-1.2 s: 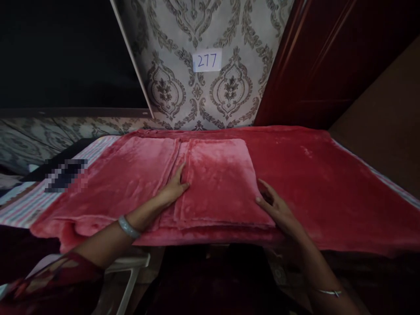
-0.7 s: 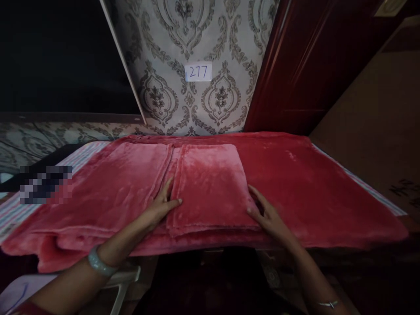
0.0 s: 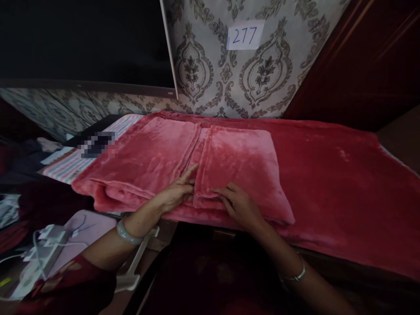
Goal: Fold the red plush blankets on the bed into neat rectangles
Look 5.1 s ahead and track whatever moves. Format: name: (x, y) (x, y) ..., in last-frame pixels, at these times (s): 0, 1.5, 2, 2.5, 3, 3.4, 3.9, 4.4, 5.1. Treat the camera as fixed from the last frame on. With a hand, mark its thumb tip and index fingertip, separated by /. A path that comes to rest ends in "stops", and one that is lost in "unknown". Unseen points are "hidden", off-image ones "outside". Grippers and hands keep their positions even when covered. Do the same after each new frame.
left hand: (196, 195)/(201, 165) (205, 148)/(199, 140) (214, 127)/(211, 124) (215, 124)/(210, 121) (236, 140)/(229, 131) (232, 138)/(225, 131) (213, 142)/(211, 138) (189, 163)/(188, 149) (193, 134)/(193, 133)
right hand: (222, 196)/(211, 192) (205, 210)/(190, 192) (208, 205)/(191, 191) (221, 159)/(209, 155) (243, 139)/(248, 133) stops

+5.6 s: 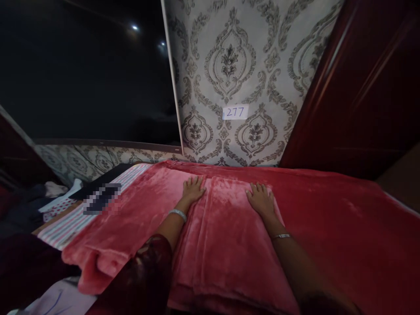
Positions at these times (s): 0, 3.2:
pink-red plush blanket: (198, 223) (218, 230)
left hand: (204, 188)/(203, 178) (239, 260)/(239, 236)
right hand: (249, 192)/(252, 185) (260, 155)/(261, 155)

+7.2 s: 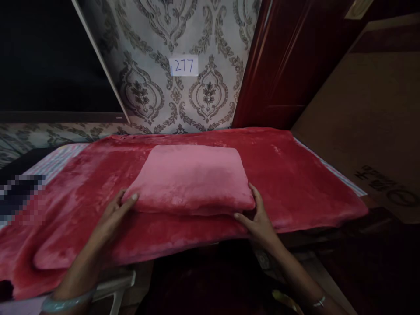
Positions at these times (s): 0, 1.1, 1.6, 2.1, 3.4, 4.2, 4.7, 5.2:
right hand: (233, 212)/(249, 184) (244, 195)/(246, 179) unknown

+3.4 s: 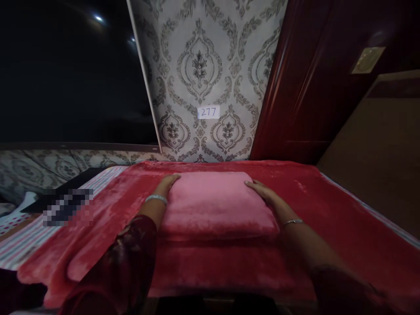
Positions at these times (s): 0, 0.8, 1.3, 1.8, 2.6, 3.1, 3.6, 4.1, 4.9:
left hand: (181, 171)/(180, 174) (180, 174)/(176, 172) (209, 181)/(207, 174) (208, 181)/(204, 174) (193, 179)/(188, 173) (211, 222)/(212, 202) (206, 225)/(207, 206) (171, 221)/(171, 209) (166, 222)/(159, 210)

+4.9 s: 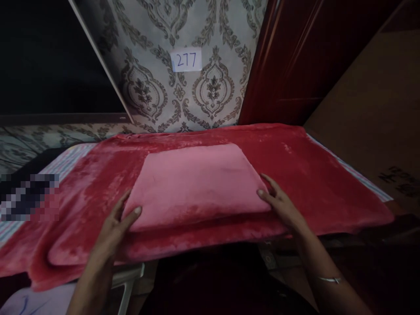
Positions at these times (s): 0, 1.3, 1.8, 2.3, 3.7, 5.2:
right hand: (256, 188)/(257, 174) (233, 151)/(232, 152) (228, 145)/(233, 149) (230, 143)/(233, 139) (214, 195)/(213, 179) (264, 204)/(265, 201)

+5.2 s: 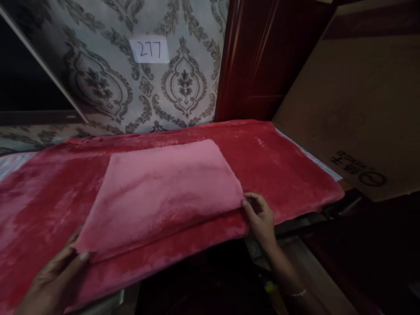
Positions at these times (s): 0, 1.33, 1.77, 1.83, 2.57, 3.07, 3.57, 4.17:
pink-red plush blanket: (164, 192) (164, 191) (171, 189) (173, 188) (176, 189) stops
right hand: (243, 200)/(244, 197) (245, 198)/(248, 201) (242, 198)/(247, 199) (244, 196)/(249, 198) (219, 196)/(214, 178) (195, 168)/(191, 156) (180, 155)/(183, 151) (181, 155)/(183, 151)

